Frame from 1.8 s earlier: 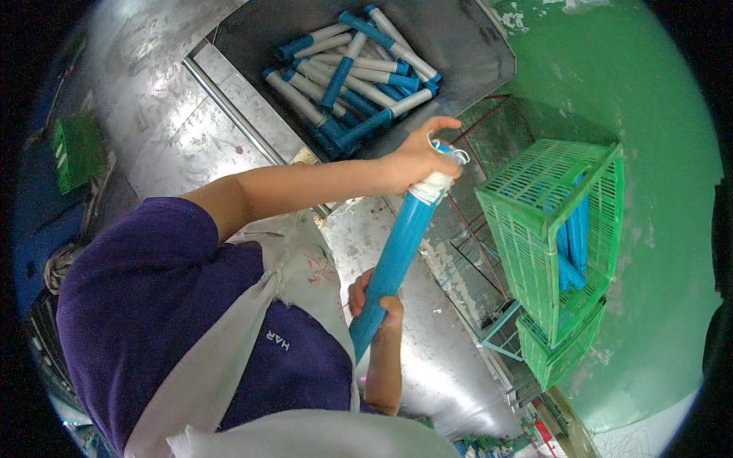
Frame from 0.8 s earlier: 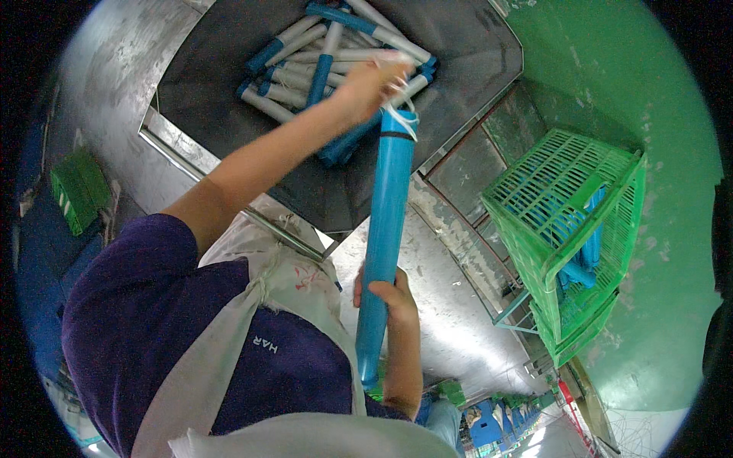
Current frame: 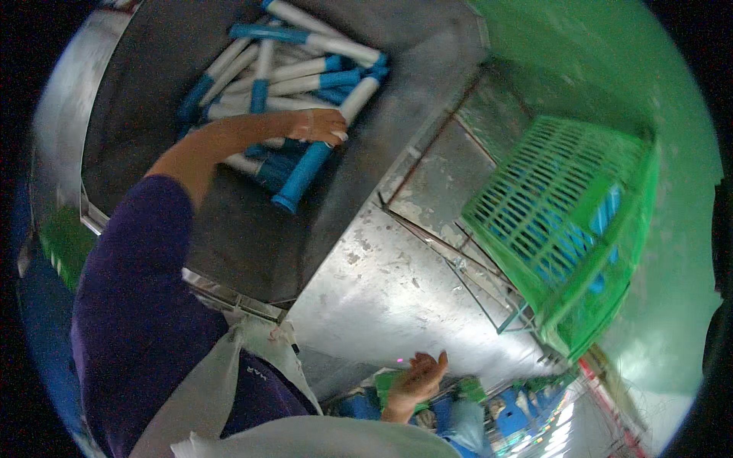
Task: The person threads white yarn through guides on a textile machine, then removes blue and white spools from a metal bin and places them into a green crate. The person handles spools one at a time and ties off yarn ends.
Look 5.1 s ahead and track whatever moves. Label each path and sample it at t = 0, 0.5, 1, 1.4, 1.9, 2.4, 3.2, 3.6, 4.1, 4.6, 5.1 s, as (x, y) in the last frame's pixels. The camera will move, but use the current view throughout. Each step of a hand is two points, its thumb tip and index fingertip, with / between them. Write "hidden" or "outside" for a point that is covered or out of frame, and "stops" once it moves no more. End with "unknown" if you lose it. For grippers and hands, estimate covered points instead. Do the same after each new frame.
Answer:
blue spool with white yarn: (329, 137) (346, 353) (371, 405) (314, 399) (416, 410) (422, 384) (362, 352) (319, 323) (333, 282) (634, 322) hidden
blue spool with white yarn: (262, 80) (262, 80) (262, 80) (262, 80) (262, 80) (262, 80) (262, 80) (262, 80) (262, 80) (264, 99) (285, 39)
left hand: (336, 139)/(342, 129) (393, 45)/(411, 74) (400, 360)/(398, 338) (325, 356)/(325, 337) (371, 388)/(399, 379) (370, 322)/(398, 296) (384, 296)/(361, 218) (350, 214)/(350, 177) (344, 155)/(348, 106) (264, 94)/(271, 90) (283, 64)/(284, 38)
right hand: (416, 359)/(435, 352) (401, 347)/(411, 336) (363, 381)/(366, 374) (323, 388)/(322, 383) (411, 407)/(415, 412) (410, 387)/(428, 393) (338, 364)/(354, 349) (311, 358)/(312, 338) (322, 319)/(342, 305) (586, 372)/(619, 379) (401, 330)/(415, 316)

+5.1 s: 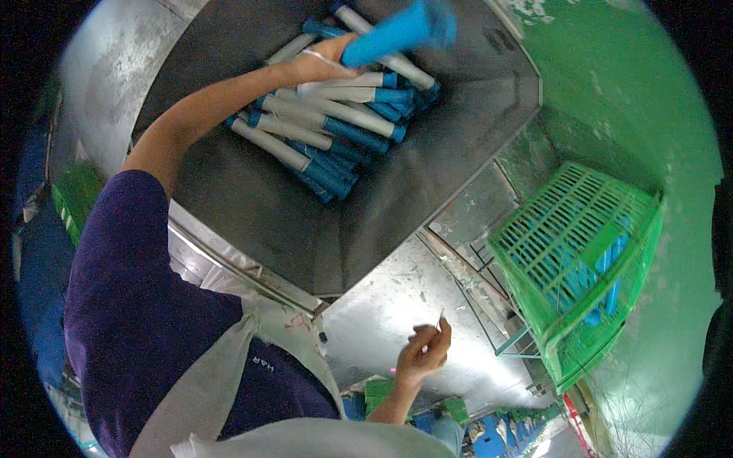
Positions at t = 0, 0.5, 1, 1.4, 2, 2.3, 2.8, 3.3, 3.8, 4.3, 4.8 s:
blue spool with white yarn: (361, 52) (388, 332) (356, 368) (383, 352) (430, 405) (396, 382) (385, 376) (374, 327) (392, 284) (386, 264) (625, 337)
left hand: (356, 75)/(359, 50) (433, 293)/(430, 277) (371, 356)/(370, 338) (393, 346)/(395, 306) (389, 324)/(413, 308) (455, 361)/(462, 314) (449, 322)/(443, 243) (440, 222)/(423, 149) (431, 172)/(434, 145) (435, 144)/(431, 132) (332, 53)/(323, 51)
right hand: (430, 330)/(444, 319) (391, 334)/(399, 323) (344, 372)/(348, 364) (371, 396)/(376, 394) (425, 402)/(438, 409) (380, 388)/(385, 380) (372, 377)/(378, 358) (366, 351)/(366, 334) (375, 310)/(391, 302) (366, 305)/(376, 298) (595, 392)/(619, 404)

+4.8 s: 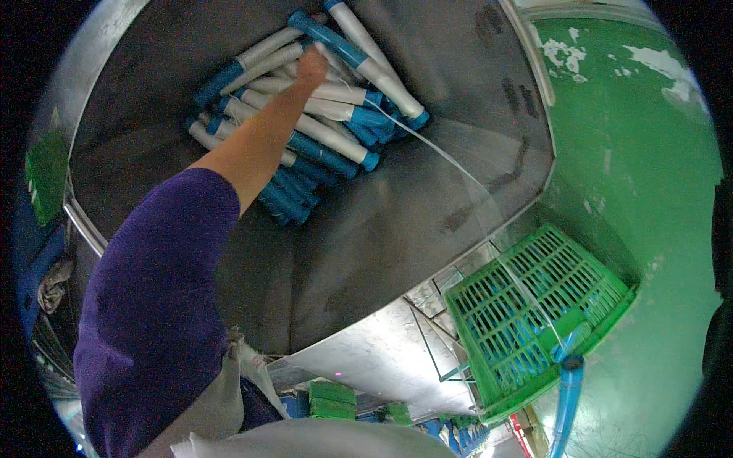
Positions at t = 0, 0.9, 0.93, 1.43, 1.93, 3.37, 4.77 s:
blue spool with white yarn: (362, 66) (302, 140) (297, 167) (348, 430) (293, 429) (365, 448) outside
left hand: (318, 54)/(309, 49) (322, 80)/(329, 102) (312, 95)/(323, 119) (373, 434)/(376, 408) (305, 432)/(299, 403) (362, 452)/(368, 430) outside/(380, 456)
right hand: (527, 455)/outside (366, 375)/(384, 373) (363, 374)/(379, 371) (352, 424)/(360, 420) (282, 420)/(284, 416) outside (312, 438)/(318, 436)

